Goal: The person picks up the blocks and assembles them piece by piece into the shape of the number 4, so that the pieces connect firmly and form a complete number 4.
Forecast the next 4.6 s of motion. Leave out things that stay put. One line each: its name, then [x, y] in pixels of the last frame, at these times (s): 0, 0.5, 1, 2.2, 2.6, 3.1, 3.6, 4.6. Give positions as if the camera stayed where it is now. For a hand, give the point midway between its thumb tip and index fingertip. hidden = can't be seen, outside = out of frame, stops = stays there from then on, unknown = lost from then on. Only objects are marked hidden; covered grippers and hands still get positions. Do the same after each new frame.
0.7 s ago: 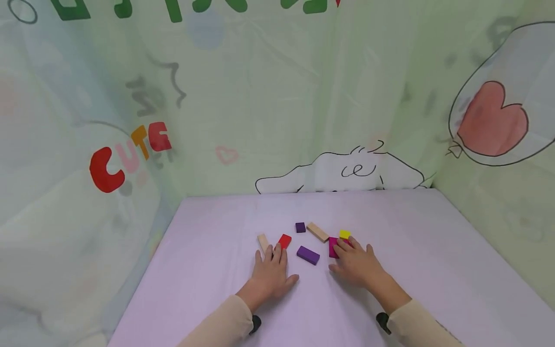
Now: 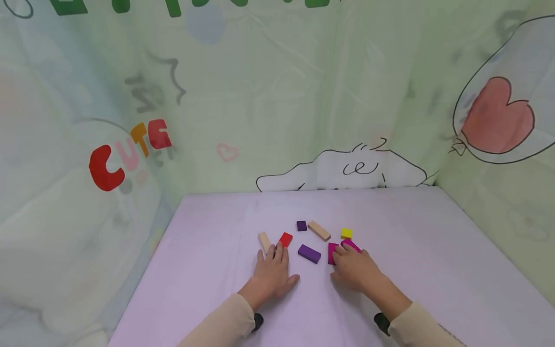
magenta rectangular block: [333, 254] [329, 264] [320, 276] [315, 287] stops
purple rectangular block: [310, 254] [310, 254] [310, 254] [310, 254] [310, 254] [310, 254] [310, 254] [315, 264]
right hand: [346, 268] [343, 280] [336, 292] [331, 303] stops

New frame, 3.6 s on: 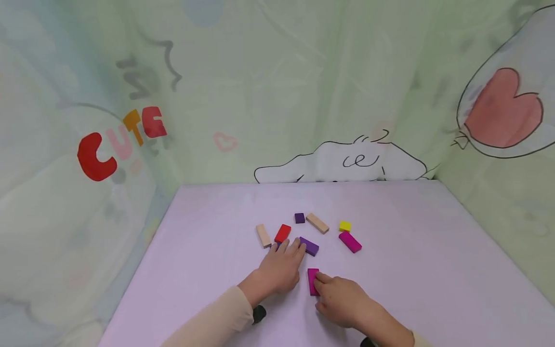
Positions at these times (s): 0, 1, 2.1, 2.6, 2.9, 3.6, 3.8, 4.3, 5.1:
purple rectangular block: [309, 247] [313, 258] [313, 263] [313, 264] [314, 264] [313, 255] stops
left hand: [315, 258] [322, 256] [327, 261] [326, 263] [326, 263] [325, 268] [322, 271] [325, 274] [326, 275]
right hand: [328, 294] [329, 294] [329, 295] [328, 295] [329, 295] [328, 295] [328, 294] [329, 290] [338, 269]

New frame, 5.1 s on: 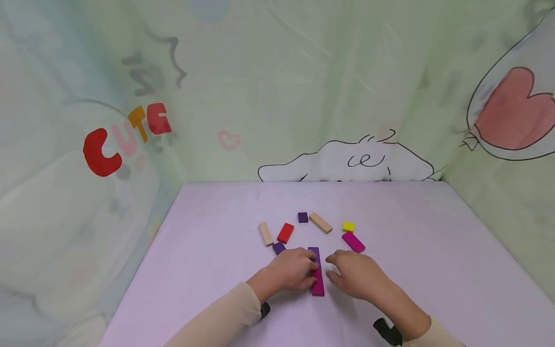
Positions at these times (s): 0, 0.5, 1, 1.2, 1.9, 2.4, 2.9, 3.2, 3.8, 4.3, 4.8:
small yellow square block: [349, 227] [349, 227] [349, 227] [349, 227] [349, 225] [346, 225] [343, 218] [330, 221] [315, 234] [314, 240] [312, 240]
right hand: [340, 270] [357, 256] [368, 236] [367, 231] [361, 225] [359, 225] [354, 218] [340, 218] [327, 234] [326, 238] [325, 240]

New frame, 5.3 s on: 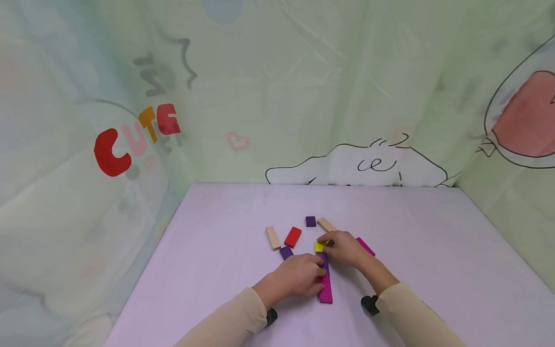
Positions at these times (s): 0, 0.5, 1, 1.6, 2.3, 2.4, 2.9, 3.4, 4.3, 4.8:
magenta rectangular block: [366, 247] [366, 247] [366, 247] [366, 247] [362, 245] [361, 245] [359, 244] [358, 244] [343, 244] [336, 247]
right hand: [333, 246] [332, 246] [333, 248] [332, 242] [356, 234] [360, 235] [371, 241] [373, 244] [355, 243] [347, 247]

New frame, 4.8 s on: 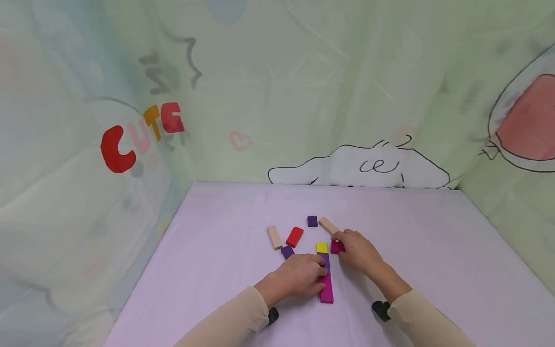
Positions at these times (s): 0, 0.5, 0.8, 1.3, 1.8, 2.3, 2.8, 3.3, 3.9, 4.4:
right hand: [349, 247] [347, 249] [346, 249] [345, 250] [345, 250] [344, 250] [343, 247] [339, 254] [335, 268] [338, 269]

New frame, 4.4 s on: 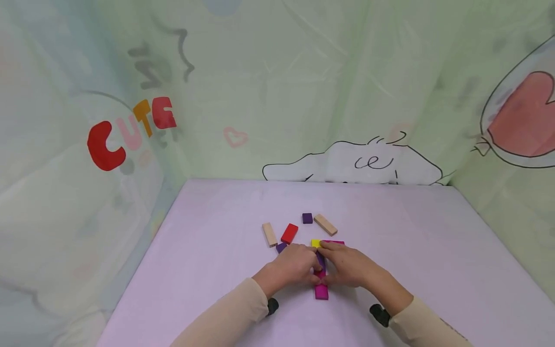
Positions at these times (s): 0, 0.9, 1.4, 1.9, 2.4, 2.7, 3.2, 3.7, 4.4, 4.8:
red rectangular block: [290, 233] [290, 233] [290, 233] [290, 233] [291, 232] [291, 233] [295, 236] [297, 241] [302, 244] [304, 245]
left hand: [332, 279] [333, 278] [330, 273] [313, 257] [301, 237] [299, 240] [300, 241] [300, 242] [305, 243] [307, 244]

